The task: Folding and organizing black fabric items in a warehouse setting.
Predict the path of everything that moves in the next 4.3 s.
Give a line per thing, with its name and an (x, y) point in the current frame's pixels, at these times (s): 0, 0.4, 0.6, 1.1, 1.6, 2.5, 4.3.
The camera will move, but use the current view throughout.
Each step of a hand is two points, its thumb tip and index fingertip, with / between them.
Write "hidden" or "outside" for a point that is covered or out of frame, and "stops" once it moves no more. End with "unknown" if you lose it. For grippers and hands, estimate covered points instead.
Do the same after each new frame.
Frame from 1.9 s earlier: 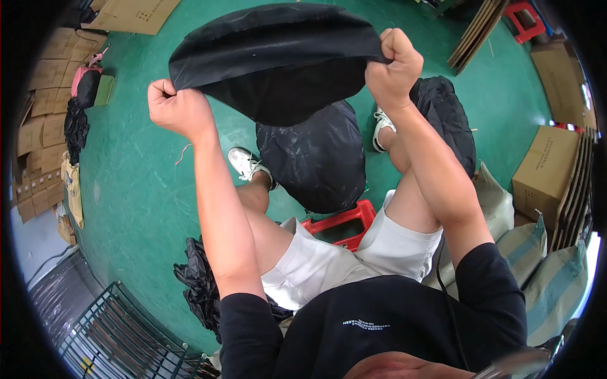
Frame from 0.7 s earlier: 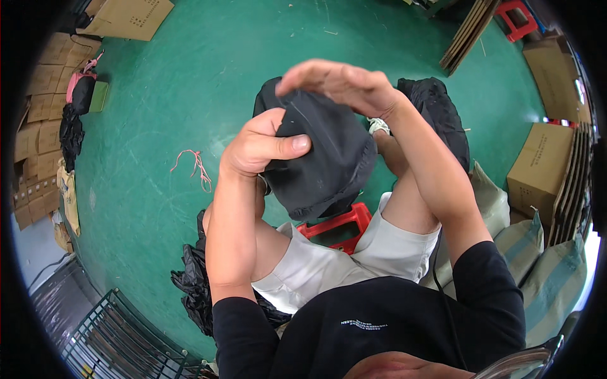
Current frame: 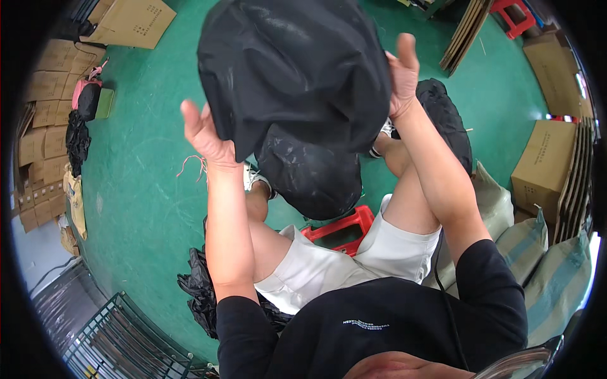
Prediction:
black fabric cover: (294, 71) (305, 76) (298, 89) (315, 69) (291, 85) (258, 52) (305, 143)
left hand: (184, 110)/(228, 72) (203, 92)/(229, 64) (213, 88)/(222, 68) (264, 68)/(273, 60) (216, 76)/(239, 66) (188, 60)/(204, 46) (302, 180)/(304, 189)
right hand: (403, 34)/(351, 33) (401, 31)/(351, 32) (378, 38)/(334, 48) (355, 38)/(337, 40) (346, 34)/(330, 40) (329, 6)/(314, 4) (338, 167)/(341, 170)

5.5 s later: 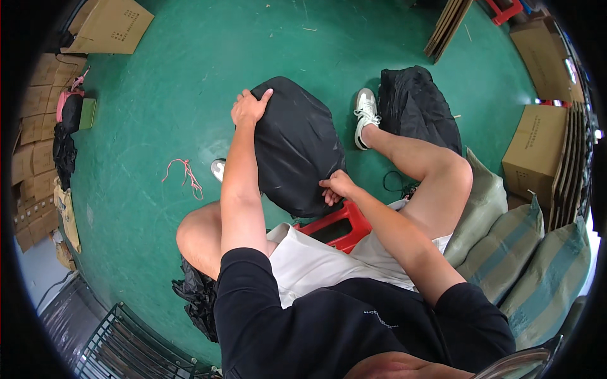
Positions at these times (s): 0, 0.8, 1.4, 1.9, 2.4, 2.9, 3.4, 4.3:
black fabric cover: (292, 144) (288, 163) stops
black fabric cover: hidden hidden hidden hidden (263, 256) (216, 275) (231, 91) (299, 59)
left hand: (271, 90)/(247, 96) (335, 179)/(311, 157) (214, 262)/(209, 251) (246, 301)/(247, 301) (277, 254)/(272, 254) (206, 270)/(208, 280) (301, 159)/(282, 172) (269, 82)/(256, 73)
right hand: (321, 183)/(325, 194) (374, 106)/(374, 108) (393, 123)/(398, 115) (393, 109)/(400, 113) (419, 98)/(428, 109) (404, 109)/(414, 99) (297, 61)/(264, 84) (338, 22)/(311, 25)

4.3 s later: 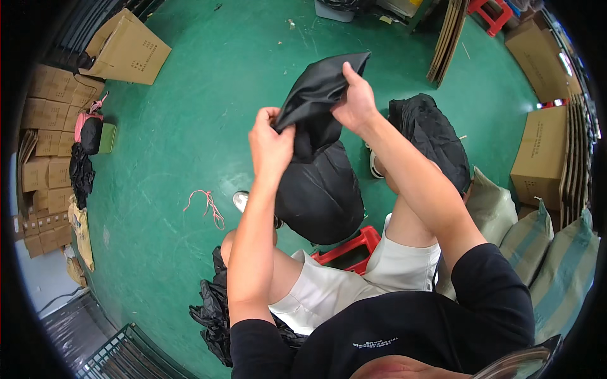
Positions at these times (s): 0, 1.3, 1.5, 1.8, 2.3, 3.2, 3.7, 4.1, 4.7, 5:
black fabric cover: (316, 99) (306, 116) (312, 111) (326, 103) (300, 159) (298, 133) (287, 146) (300, 143) (311, 117) (309, 117)
left hand: (290, 121)/(279, 112) (258, 112)/(265, 122) (295, 131)/(288, 121) (277, 143)/(270, 142) (303, 150)/(304, 149) (256, 115)/(252, 106) (233, 120)/(261, 120) (259, 117)/(274, 122) (245, 113)/(254, 112) (225, 108)/(245, 100)
right hand: (347, 63)/(324, 67) (336, 71)/(319, 77) (344, 61)/(326, 67) (375, 46)/(360, 48) (310, 169)/(287, 131) (322, 110)/(310, 104) (319, 121)/(301, 110) (327, 97)/(313, 107) (361, 59)/(337, 69) (363, 51)/(336, 59)

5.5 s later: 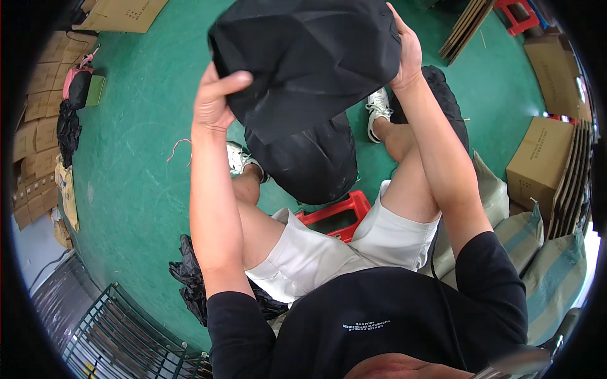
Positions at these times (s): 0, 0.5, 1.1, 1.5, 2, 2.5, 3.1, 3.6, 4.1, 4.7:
black fabric cover: (302, 59) (291, 53) (271, 69) (299, 62) (301, 63) (313, 53) (312, 48) (265, 29) (290, 98) (302, 117)
left hand: (244, 72)/(250, 41) (198, 49)/(228, 34) (183, 59)/(211, 36) (212, 60)/(232, 45) (185, 60)/(197, 46) (237, 46)/(207, 36) (252, 66)/(238, 34) (220, 36)/(209, 11) (245, 109)/(246, 99) (282, 147)/(276, 150)
right hand: (391, 1)/outside (387, 3)/outside (372, 28)/(335, 33) outside/(323, 5) outside/(336, 2) (376, 1)/(351, 3) (355, 2)/(334, 8) outside (324, 83)/(328, 89) (337, 136)/(346, 134)

